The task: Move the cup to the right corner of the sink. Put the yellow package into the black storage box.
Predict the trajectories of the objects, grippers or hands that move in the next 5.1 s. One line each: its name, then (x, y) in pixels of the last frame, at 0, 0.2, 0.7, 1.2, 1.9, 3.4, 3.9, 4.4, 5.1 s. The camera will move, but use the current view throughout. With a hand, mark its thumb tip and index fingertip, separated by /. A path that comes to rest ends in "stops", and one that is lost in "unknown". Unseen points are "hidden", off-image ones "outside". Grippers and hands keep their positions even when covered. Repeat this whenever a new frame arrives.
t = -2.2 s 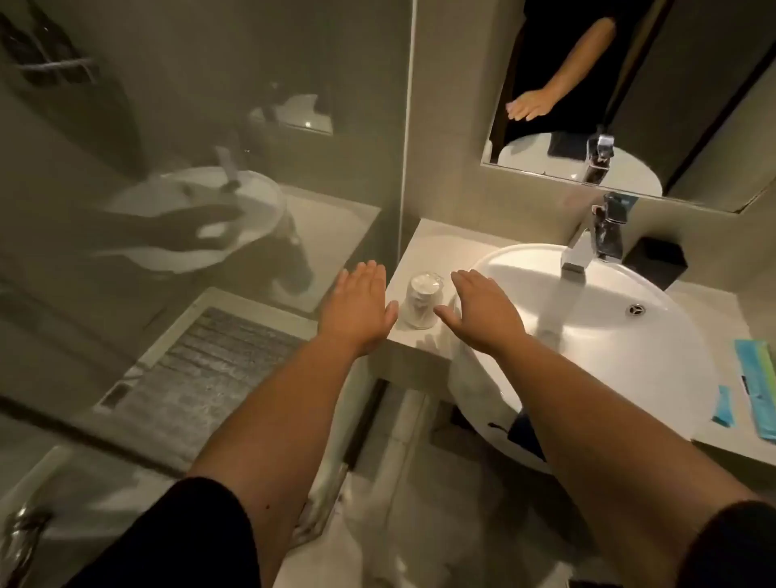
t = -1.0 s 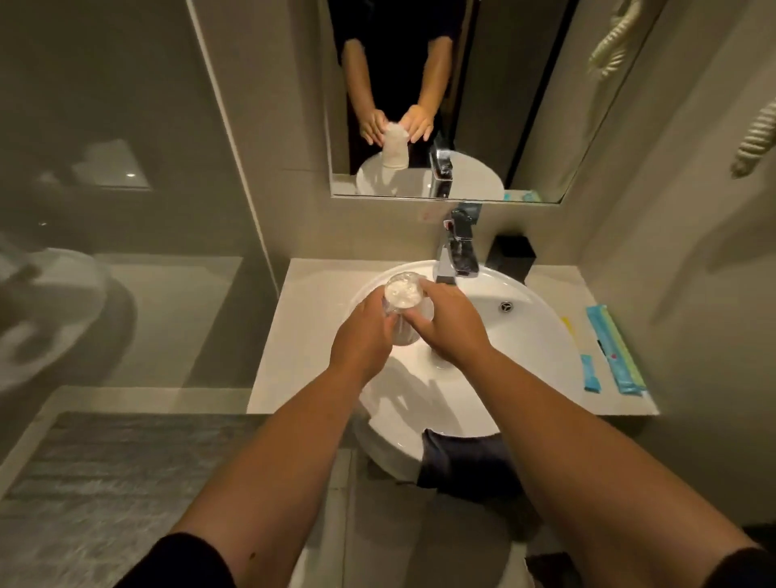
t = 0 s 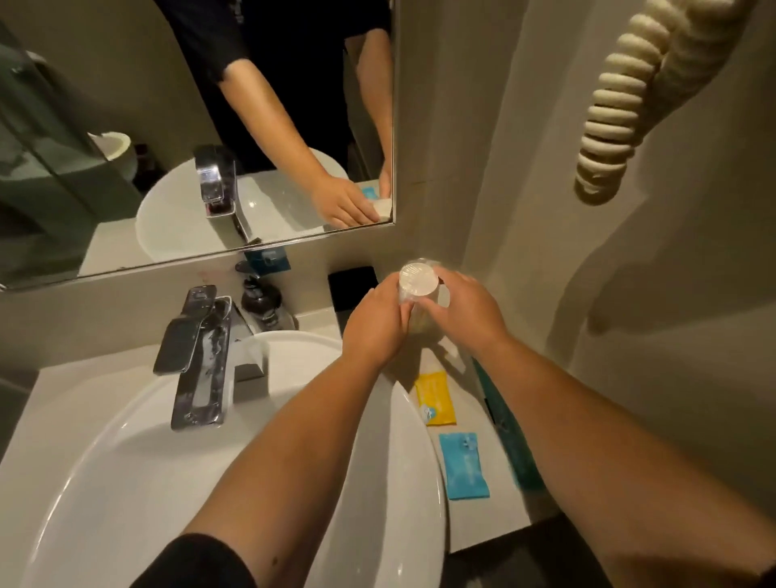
small yellow and blue sachets: (434, 399) (434, 399) (434, 399) (434, 399) (434, 399) (411, 322) (351, 281) (348, 298) (339, 291)
left hand: (417, 296)/(410, 278) (420, 291)/(416, 272) (404, 299)/(406, 279) (402, 301)/(404, 278) (389, 369)/(383, 362) (380, 374)/(381, 350) stops
right hand: (415, 297)/(428, 270) (420, 289)/(434, 263) (421, 290)/(434, 266) (424, 292)/(440, 264) (442, 382)/(456, 385) (415, 315)/(416, 310) (354, 269)/(365, 278) (350, 286)/(356, 283) (489, 387)/(499, 383)

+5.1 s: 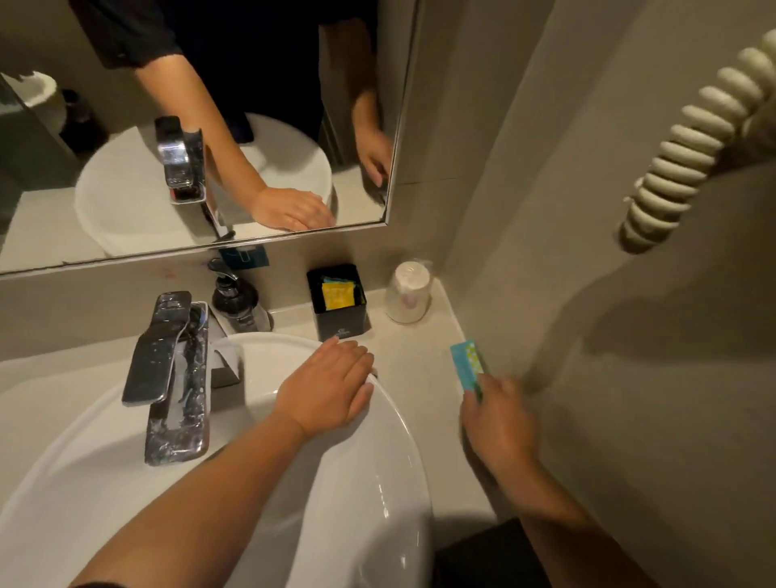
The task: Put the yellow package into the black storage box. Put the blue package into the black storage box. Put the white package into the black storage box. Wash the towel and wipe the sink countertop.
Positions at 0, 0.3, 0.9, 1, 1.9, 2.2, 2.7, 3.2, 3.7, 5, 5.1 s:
long blue package: (470, 373) (467, 386) (434, 269) (397, 220) (326, 260) stops
long white package with black label: hidden hidden (475, 417) (475, 417) (475, 417) (475, 417) (462, 408) (338, 235) (340, 265) stops
left hand: (368, 383)/(365, 359) (366, 380)/(362, 360) (363, 380)/(361, 361) (364, 379)/(362, 360) (367, 382)/(366, 363) (371, 380)/(365, 362) (364, 379)/(361, 360) (365, 379)/(361, 359) (365, 380)/(365, 358) (346, 368)/(326, 360) (344, 380)/(324, 372)
right hand: (470, 390)/(478, 385) (477, 419)/(473, 404) (434, 285)/(435, 294) (396, 240)/(401, 251) (393, 292)/(394, 296) (481, 431)/(484, 423) (473, 419)/(474, 426) (341, 261)/(339, 264) (343, 287)/(347, 287) (391, 374)/(400, 342) (387, 389)/(399, 356)

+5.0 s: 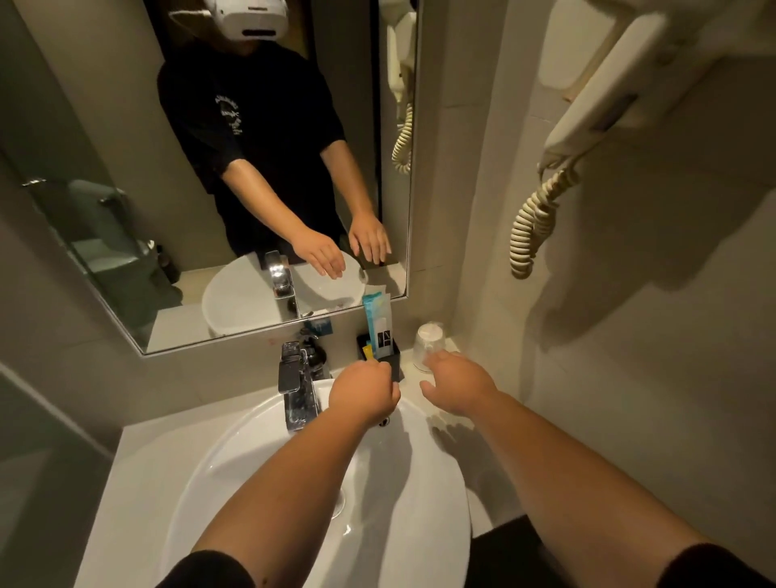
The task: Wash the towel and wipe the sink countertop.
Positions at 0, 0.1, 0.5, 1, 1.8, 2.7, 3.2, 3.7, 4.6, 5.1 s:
dark navy towel: hidden hidden outside outside outside outside (141, 518) (136, 419) outside outside
left hand: (395, 378)/(381, 377) (395, 384)/(381, 383) (391, 447)/(374, 439) outside outside outside (94, 550)/(101, 539) (106, 433)/(121, 427) outside/(111, 581) outside
right hand: (423, 380)/(427, 364) (422, 388)/(427, 372) (422, 456)/(424, 431) outside/(400, 560) outside outside (196, 506)/(221, 453) (213, 478)/(244, 430) (197, 486)/(234, 428) (224, 485)/(234, 425)

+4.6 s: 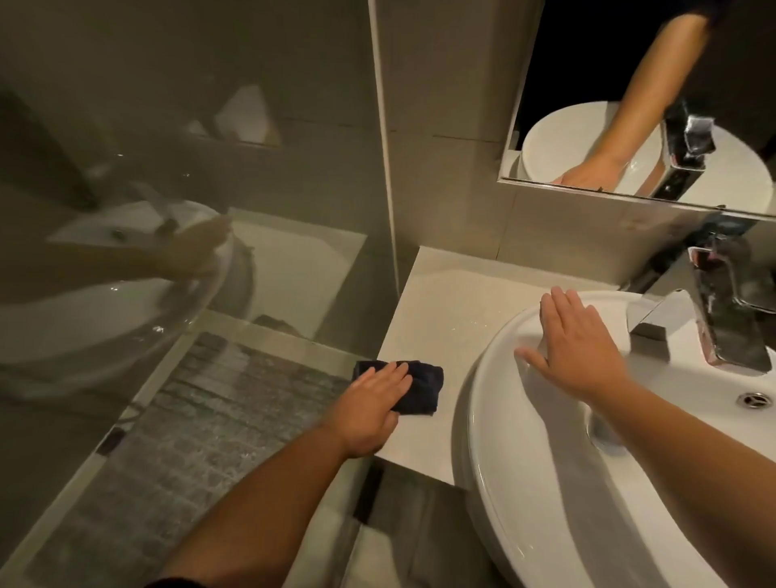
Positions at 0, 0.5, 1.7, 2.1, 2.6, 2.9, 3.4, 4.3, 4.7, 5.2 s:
dark navy towel: (406, 386) (397, 491) (470, 300) (425, 427) (432, 529) (421, 431) (544, 277) (428, 439) (453, 494) (605, 539)
left hand: (395, 407)/(409, 371) (382, 492)/(399, 477) (459, 316)/(477, 294) (419, 454)/(440, 418) (415, 516)/(436, 508) (407, 418)/(420, 413) (525, 290)/(546, 269) (423, 476)/(447, 446) (438, 526)/(452, 502) (572, 584)/(609, 528)
right hand: (518, 342)/(550, 302) (523, 353)/(552, 300) (526, 358)/(548, 305) (525, 361)/(549, 301) (529, 362)/(552, 298) (533, 360)/(552, 299) (543, 353)/(549, 305) (542, 363)/(551, 303) (561, 387)/(563, 338) (643, 496)/(582, 521)

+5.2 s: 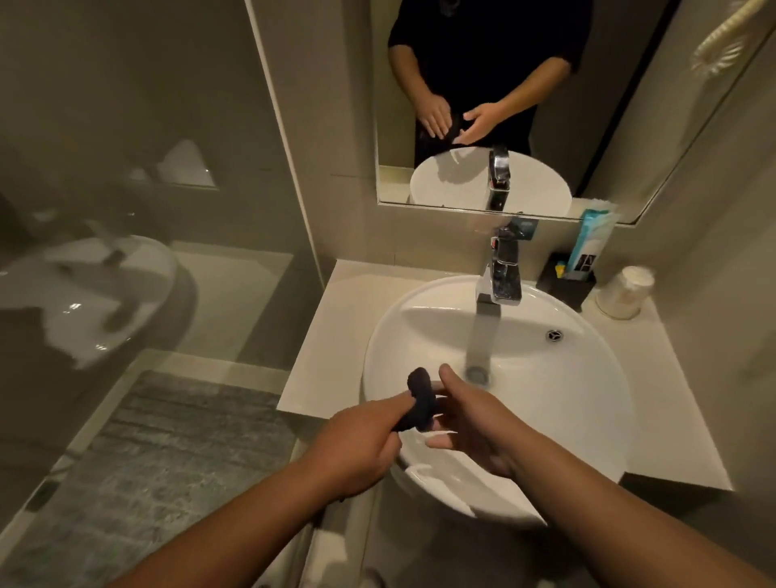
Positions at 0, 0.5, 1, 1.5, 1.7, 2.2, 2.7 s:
dark navy towel: (418, 400) (454, 387) (524, 435) outside outside (492, 513) (487, 506)
left hand: (400, 428)/(421, 395) (434, 413)/(439, 352) (497, 423)/(496, 418) outside outside (470, 479)/(468, 472) (465, 465)/(461, 446)
right hand: (436, 371)/(412, 399) (468, 366)/(452, 349) (581, 441)/(556, 412) outside outside (541, 501)/(530, 490) (532, 477)/(538, 457)

